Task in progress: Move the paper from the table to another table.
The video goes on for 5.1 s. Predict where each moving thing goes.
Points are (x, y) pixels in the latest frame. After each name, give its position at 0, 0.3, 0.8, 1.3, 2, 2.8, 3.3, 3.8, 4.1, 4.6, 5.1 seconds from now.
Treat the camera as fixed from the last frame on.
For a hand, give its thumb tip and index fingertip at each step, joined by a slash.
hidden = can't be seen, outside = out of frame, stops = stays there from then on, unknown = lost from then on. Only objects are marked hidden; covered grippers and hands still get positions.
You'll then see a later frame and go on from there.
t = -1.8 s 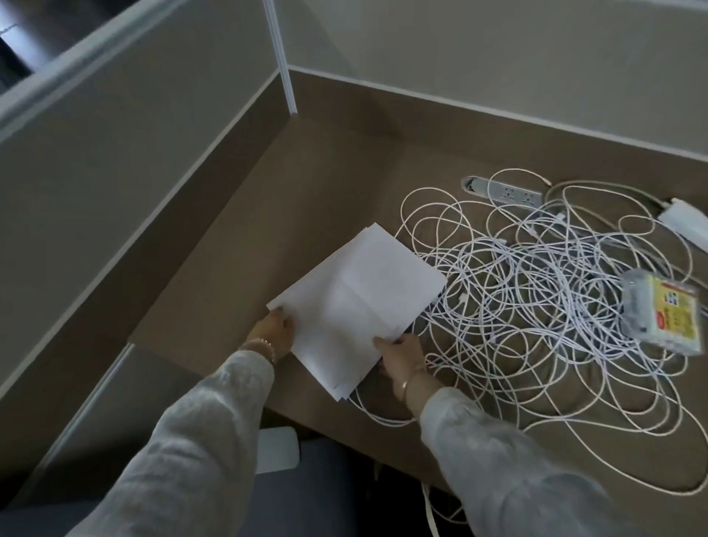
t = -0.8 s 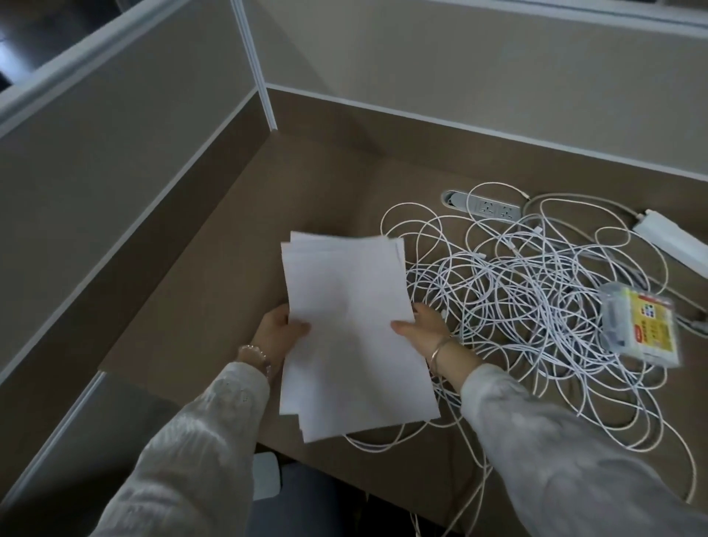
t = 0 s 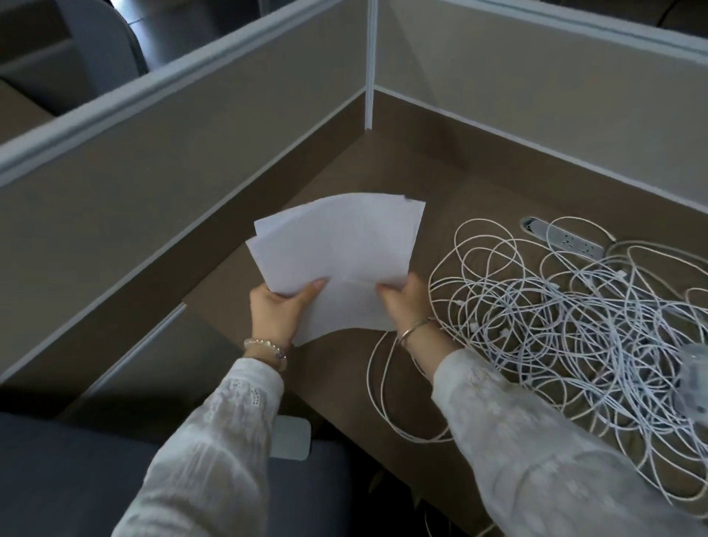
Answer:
stack of white paper sheets: (343, 266) (333, 261) (337, 260) (367, 257) (691, 455) hidden hidden hidden hidden hidden hidden
left hand: (324, 280)/(306, 272) (309, 285)/(291, 273) (313, 293)/(304, 287) (335, 276)/(331, 271) (651, 411)/(648, 392) unknown
right hand: (379, 287)/(383, 274) (373, 284)/(377, 267) (374, 289)/(376, 285) (408, 282)/(411, 281) outside unknown

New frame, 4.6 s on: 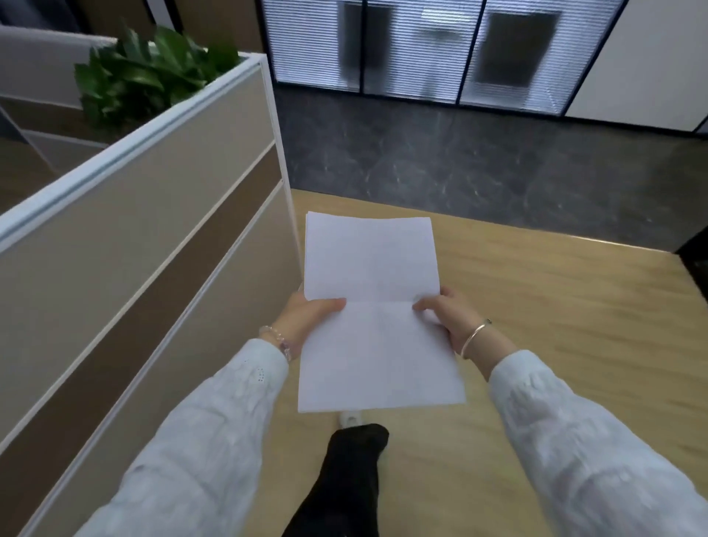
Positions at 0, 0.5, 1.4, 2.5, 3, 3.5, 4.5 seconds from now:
stack of white paper sheets: (375, 310) (374, 129) (309, 57) (133, 38) (22, 36) outside outside
left hand: (346, 304)/(342, 292) (353, 142)/(349, 144) (297, 72)/(293, 73) (128, 46)/(124, 50) (16, 43)/(13, 48) outside outside
right hand: (415, 309)/(408, 294) (395, 149)/(392, 146) (318, 69)/(313, 68) (136, 44)/(134, 47) (27, 44)/(23, 39) outside outside

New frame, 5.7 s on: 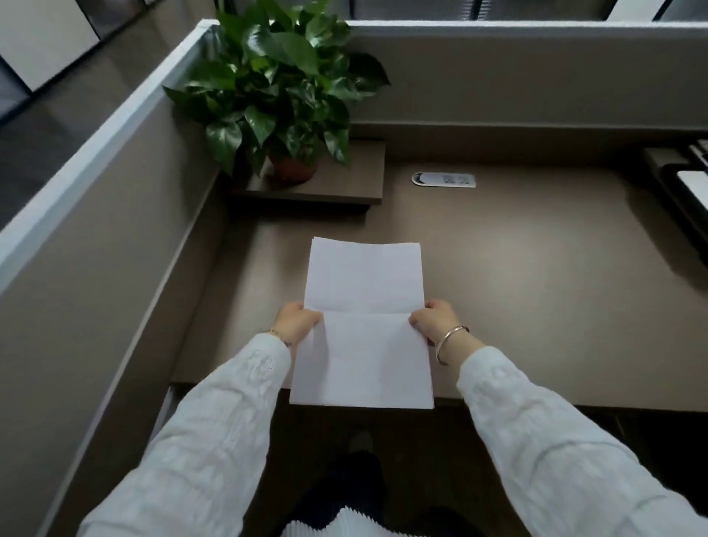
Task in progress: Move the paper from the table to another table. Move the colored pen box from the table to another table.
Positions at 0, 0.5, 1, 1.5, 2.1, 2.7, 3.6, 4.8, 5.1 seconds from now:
stack of white paper sheets: (364, 319) (434, 261) (466, 254) (406, 274) (395, 282) (397, 284) hidden hidden hidden
left hand: (317, 322)/(322, 320) (388, 263)/(394, 264) (422, 264)/(428, 261) (365, 287)/(368, 282) (346, 289)/(354, 283) (316, 333)/(314, 332) unknown
right hand: (418, 326)/(412, 317) (479, 279)/(472, 273) (502, 268)/(497, 261) (443, 289)/(436, 284) (441, 297)/(437, 290) (375, 322)/(375, 322) outside outside outside

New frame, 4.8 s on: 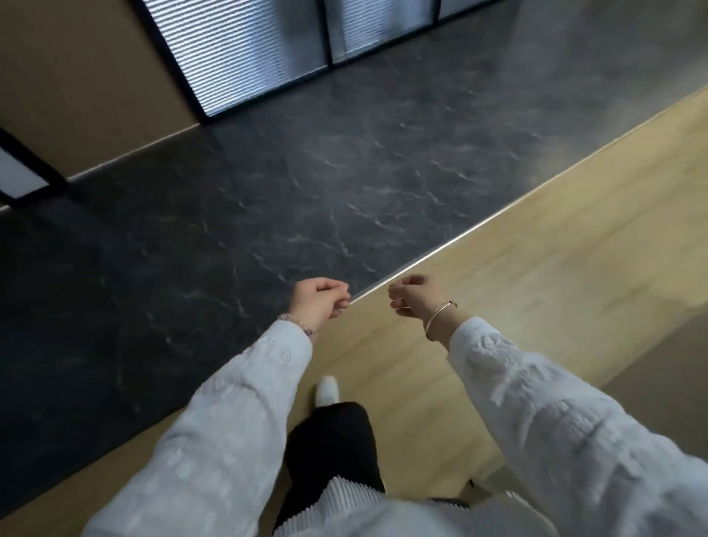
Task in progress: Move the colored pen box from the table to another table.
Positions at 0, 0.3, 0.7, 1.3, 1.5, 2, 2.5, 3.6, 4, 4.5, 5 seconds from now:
left hand: (344, 289)/(348, 289) (426, 169)/(428, 168) (561, 86)/(564, 84) outside outside outside outside unknown
right hand: (391, 293)/(391, 289) (464, 189)/(466, 182) (586, 122)/(590, 115) outside outside outside outside unknown

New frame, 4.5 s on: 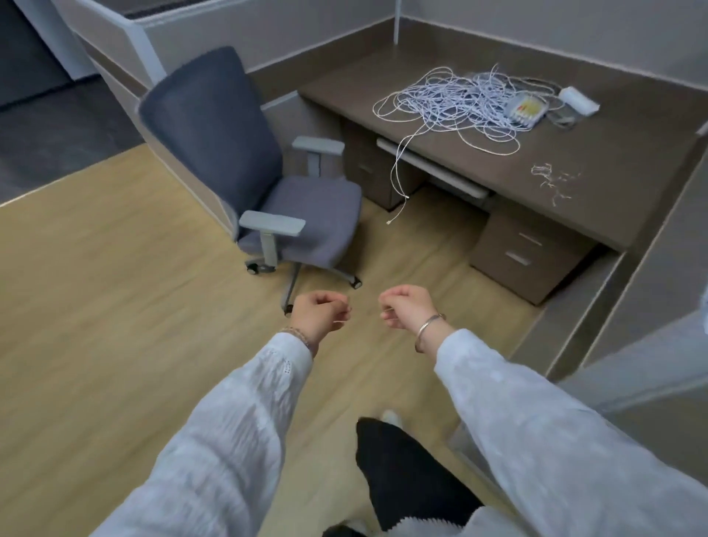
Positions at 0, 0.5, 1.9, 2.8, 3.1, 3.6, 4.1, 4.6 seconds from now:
clear colored pen box with yellow label: (527, 109) (527, 109) (530, 102) (529, 100) (521, 98) (509, 114) (489, 154) (443, 262)
left hand: (342, 306)/(347, 303) (381, 162)/(386, 159) (516, 92)/(513, 97) (521, 79)/(519, 84) (516, 76)/(517, 81) (506, 93)/(510, 98) (487, 131)/(493, 139) (440, 231)/(452, 240)
right hand: (382, 301)/(382, 298) (414, 164)/(412, 156) (534, 102)/(537, 107) (534, 93)/(536, 104) (530, 89)/(539, 100) (513, 109)/(527, 120) (501, 143)/(502, 152) (451, 257)/(453, 272)

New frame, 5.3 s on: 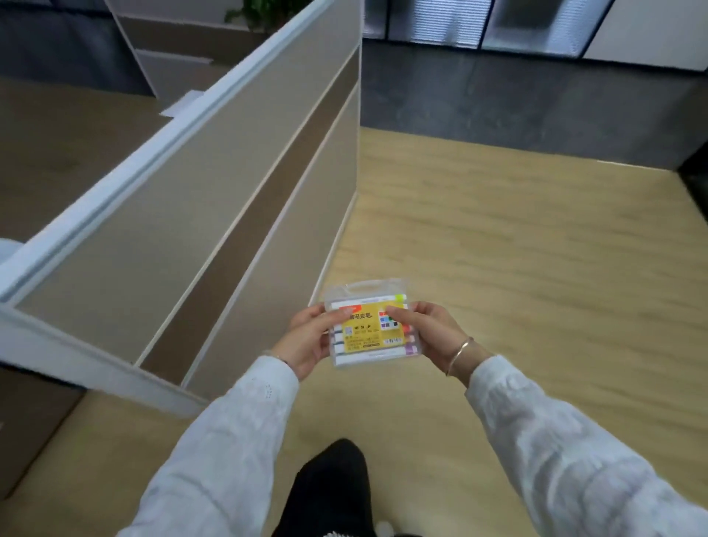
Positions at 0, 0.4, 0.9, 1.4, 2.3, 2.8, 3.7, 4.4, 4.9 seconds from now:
clear colored pen box with yellow label: (372, 322) (421, 183) (444, 90) (436, 31) outside outside outside outside outside
left hand: (354, 317)/(353, 310) (409, 172)/(406, 174) (437, 78)/(435, 83) (430, 22)/(426, 28) outside outside outside outside/(22, 3) outside
right hand: (384, 315)/(394, 317) (431, 176)/(436, 183) (451, 83)/(453, 95) (442, 25)/(442, 35) outside outside outside outside outside

